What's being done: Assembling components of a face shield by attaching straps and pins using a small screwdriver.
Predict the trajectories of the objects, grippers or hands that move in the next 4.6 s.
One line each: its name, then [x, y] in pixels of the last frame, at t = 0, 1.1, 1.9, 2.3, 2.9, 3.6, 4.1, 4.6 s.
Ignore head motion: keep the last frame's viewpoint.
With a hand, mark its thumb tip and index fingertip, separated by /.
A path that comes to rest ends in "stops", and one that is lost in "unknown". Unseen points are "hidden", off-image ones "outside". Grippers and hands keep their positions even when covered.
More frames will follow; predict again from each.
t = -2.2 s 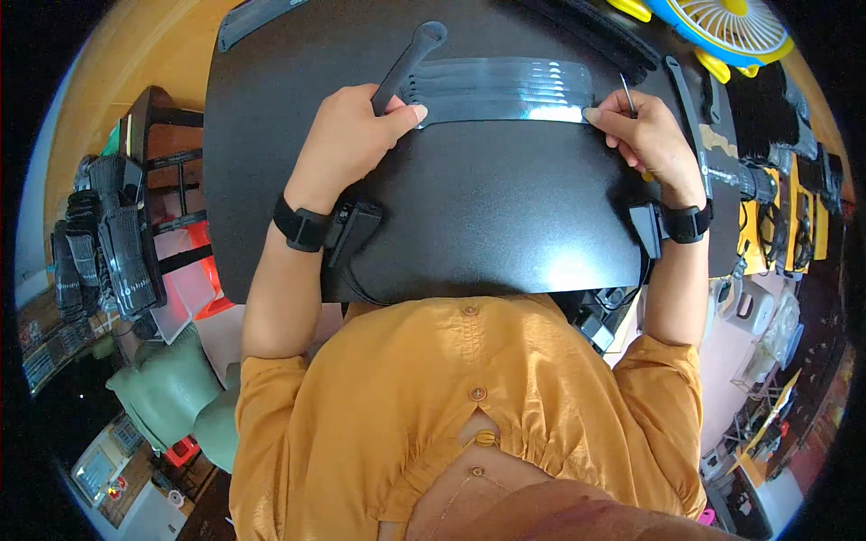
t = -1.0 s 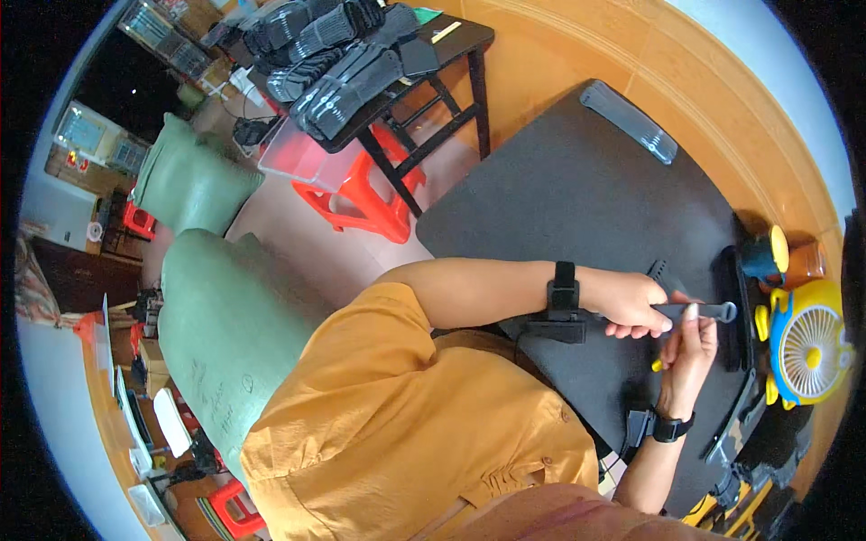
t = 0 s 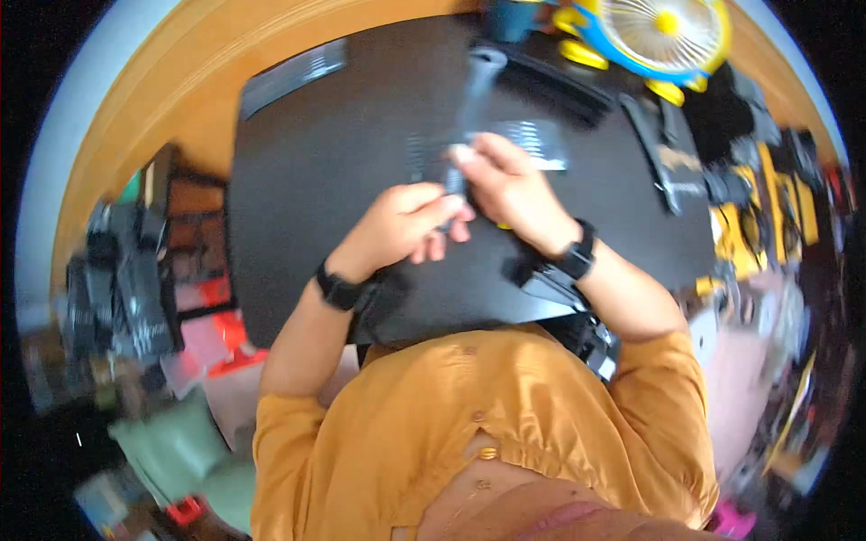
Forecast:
yellow-handled small screwdriver: [503, 223] [507, 222] [505, 194] [459, 177] [455, 177] [453, 175] [457, 160] [455, 159]
single black strap: [467, 135] [454, 134] [415, 119] [402, 126] [404, 131] [400, 135] [395, 137] [409, 124]
left hand: [454, 200]/[464, 220] [434, 199]/[459, 202] [434, 161]/[461, 165] [405, 140]/[439, 142] [409, 140]/[443, 147] [412, 142]/[441, 152] [419, 136]/[443, 156] [444, 157]/[441, 162]
right hand: [458, 152]/[462, 171] [459, 146]/[461, 172] [488, 139]/[475, 156] [461, 183]/[457, 185] [462, 185]/[457, 184] [463, 184]/[461, 174] [464, 174]/[450, 149] [459, 174]/[446, 153]

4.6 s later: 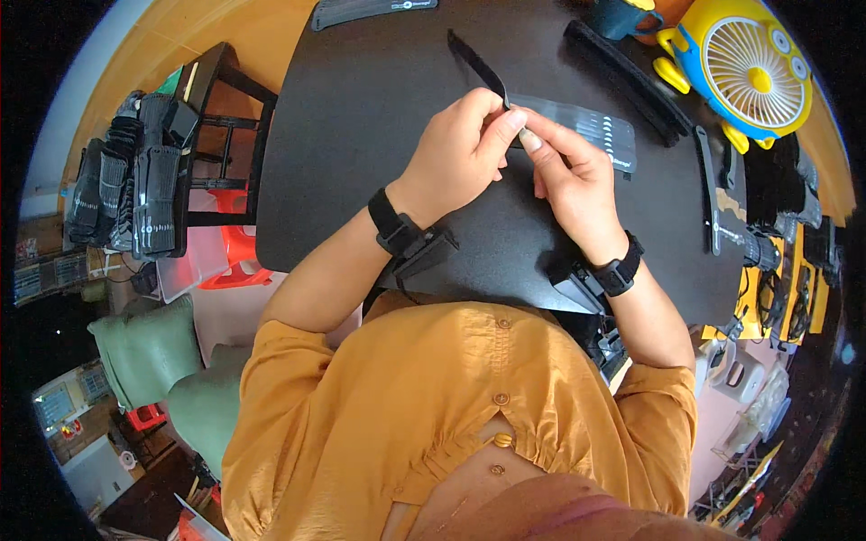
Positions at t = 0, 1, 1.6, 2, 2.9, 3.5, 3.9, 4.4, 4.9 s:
yellow-handled small screwdriver: [525, 124] [524, 121] [552, 191] [558, 190] [523, 127] [549, 173] [523, 126] hidden hidden
single black strap: [487, 76] [445, 91] [445, 89] [444, 91] [469, 74] [464, 69] [467, 75] [464, 75] [471, 77]
left hand: [516, 118]/[509, 123] [505, 109]/[511, 103] [495, 119]/[501, 115] [503, 120]/[502, 118] [516, 107]/[506, 112] [515, 104]/[503, 104] [513, 120]/[503, 113] [516, 118]/[508, 118] [515, 111]/[509, 102]
right hand: [526, 139]/[516, 115] [534, 135]/[519, 115] [535, 140]/[515, 132] [540, 136]/[517, 134] [525, 138]/[516, 116] [531, 129]/[520, 111] [523, 138]/[515, 114] [527, 141]/[512, 109] [530, 131]/[521, 104]

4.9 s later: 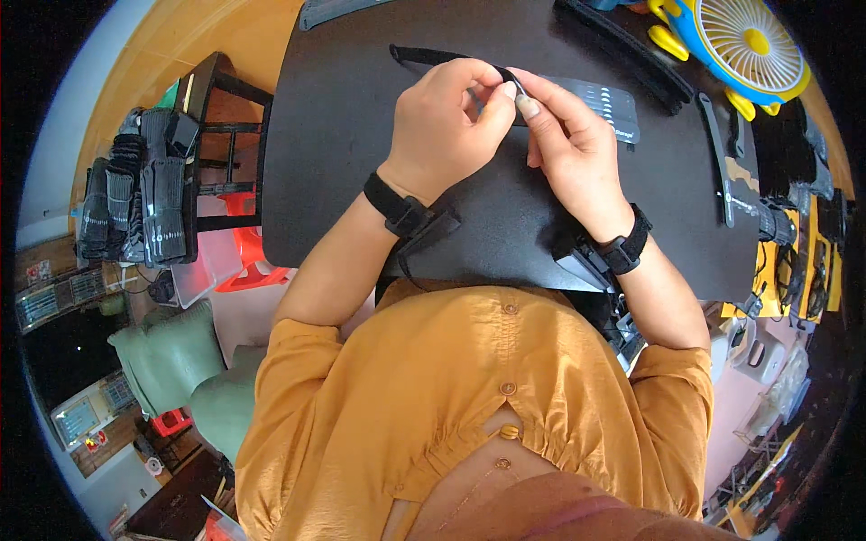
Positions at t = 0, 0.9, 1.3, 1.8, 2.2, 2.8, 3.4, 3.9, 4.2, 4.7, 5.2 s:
yellow-handled small screwdriver: hidden hidden hidden [581, 122] [556, 137] [474, 143] [471, 194] [452, 236] [459, 213] [494, 173] [512, 172]
single black strap: [457, 58] [460, 65] [424, 78] [490, 51] [415, 91] [366, 127] [377, 132] [361, 150] [360, 157] [399, 142] [442, 169]
left hand: [506, 88]/[498, 79] [497, 100]/[492, 98] [507, 106]/[493, 107] [533, 107]/[510, 109] [512, 122]/[487, 132] [422, 148]/[411, 156] [411, 181]/[402, 175] [412, 184]/[404, 176] [390, 193]/[400, 191] [402, 177]/[419, 186] [429, 204]/[430, 213]
right hand: [523, 107]/[512, 80] [519, 117]/[507, 92] [517, 106]/[502, 84] [551, 100]/[545, 81] [522, 96]/[515, 100] [432, 126]/[433, 125] [427, 164]/[428, 165] [425, 156]/[419, 160] [404, 184]/[407, 175] [433, 159]/[446, 154] [460, 151]/[448, 160]

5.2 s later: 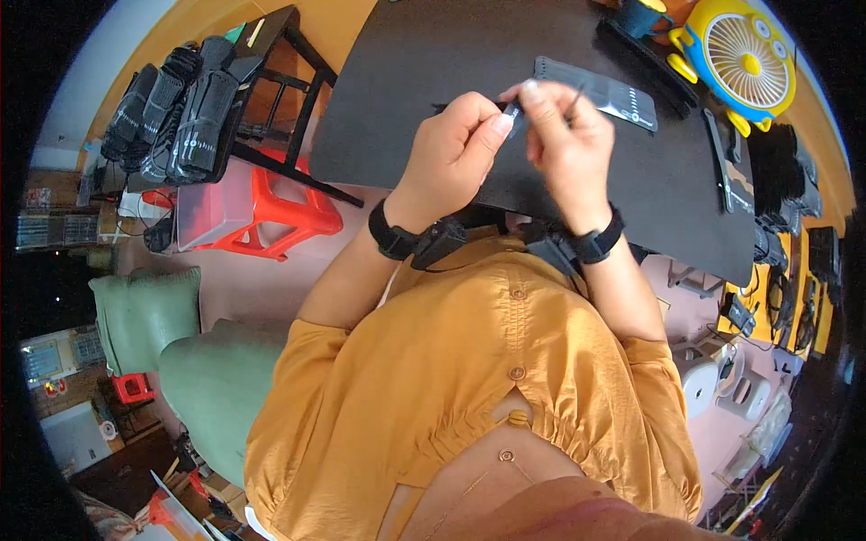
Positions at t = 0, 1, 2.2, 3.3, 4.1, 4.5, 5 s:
yellow-handled small screwdriver: [572, 108] [738, 149] [678, 148] [617, 171] [613, 160] [659, 149] [679, 146]
single black strap: [506, 115] [564, 165] [564, 165] [584, 168] [590, 120] stops
single black strap: [511, 97] [698, 102] [591, 122] [590, 116] hidden hidden hidden
left hand: [502, 126]/[498, 137] [528, 89]/[522, 87] [536, 101]/[518, 112] [574, 190]/[574, 163] [588, 85]/[581, 94] [549, 97]/[542, 107] [536, 105]/[519, 111]
right hand: [538, 84]/[523, 95] [762, 104]/[735, 85] [652, 142]/[657, 155] [615, 187]/[614, 173] [582, 166]/[590, 167] [635, 158]/[631, 159] [654, 144]/[655, 153]

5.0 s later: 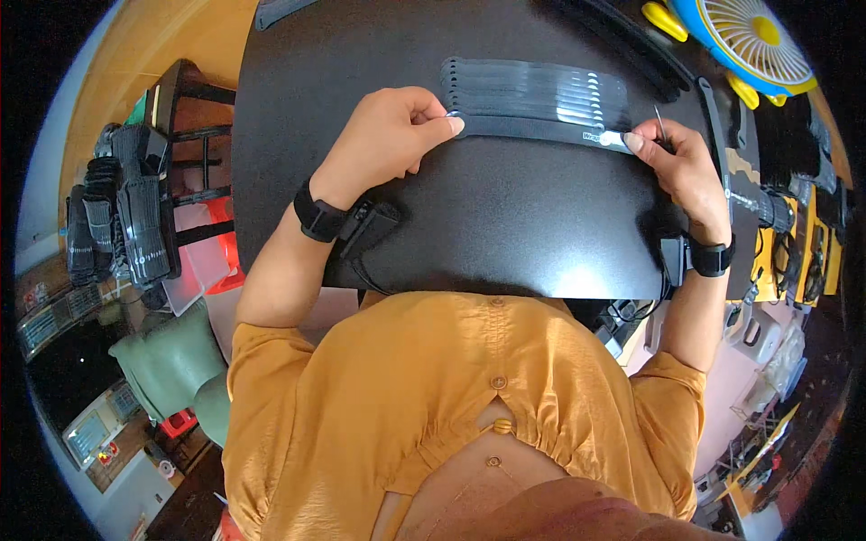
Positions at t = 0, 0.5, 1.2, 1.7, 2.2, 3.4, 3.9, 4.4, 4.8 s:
yellow-handled small screwdriver: [666, 139] [661, 144] [678, 140] [677, 141] [678, 143] hidden outside [353, 5] [383, 66]
sheet of joined black straps: [536, 92] [536, 92] [536, 92] [535, 103] outside [322, 191] [254, 173] [230, 161] [223, 183]
sheet of joined black straps: [284, 11] [284, 11] [284, 11] [284, 11] [284, 11] outside [368, 18] [337, 52] [305, 100]
left hand: [459, 123]/[441, 132] [457, 124]/[436, 133] [504, 82]/[484, 49] [575, 94]/[559, 78] outside [378, 277]/[361, 183] [261, 190]/[256, 176] [212, 135]/[231, 118] [198, 166]/[210, 153]
right hand: [630, 141]/[633, 147] [626, 143]/[632, 150] [647, 107]/[650, 121] [646, 101]/[651, 120] [651, 103]/[655, 119] outside [384, 8]/outside [360, 45]/outside [340, 135]/[323, 64]

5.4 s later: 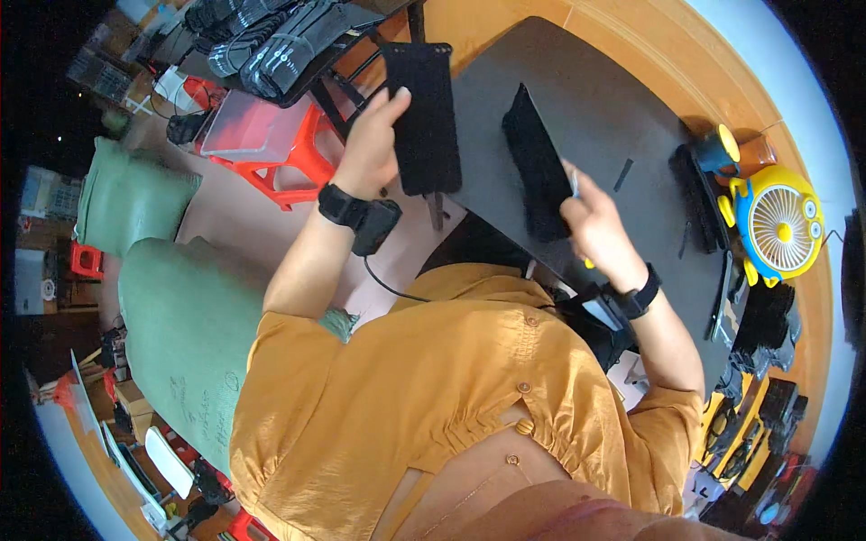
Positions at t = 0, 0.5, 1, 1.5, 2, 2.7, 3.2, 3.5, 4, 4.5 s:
yellow-handled small screwdriver: [583, 241] [506, 163] [560, 186] [603, 207] [610, 204] [722, 211] [751, 267] hidden hidden hidden
sheet of joined black straps: [424, 118] [495, 117] [506, 117] [540, 109] [540, 83] [557, 46] stops
sheet of joined black straps: [539, 165] [519, 112] [518, 120] [544, 111] [544, 85] [557, 47] stops
stacked bundle of black straps: [701, 197] [701, 197] [701, 197] [701, 197] [701, 197] [701, 197] [701, 197] [704, 195] [683, 168] [648, 155]
left hand: [407, 88]/[426, 81] [492, 98]/[518, 98] [501, 90]/[509, 80] [536, 113]/[535, 111] [520, 126]/[533, 102] [601, 140]/[600, 117] [641, 194]/[640, 183] [629, 198]/[625, 194] [647, 189]/[648, 183] [647, 158]/[649, 171]
right hand: [566, 204]/[558, 162] [520, 189]/[534, 132] [551, 153]/[571, 124] [578, 173]/[574, 170] [586, 178]/[584, 170] [706, 202]/[717, 197] [741, 253]/[748, 256] [702, 217]/[713, 209] [681, 200]/[689, 187] [657, 205]/[665, 188]

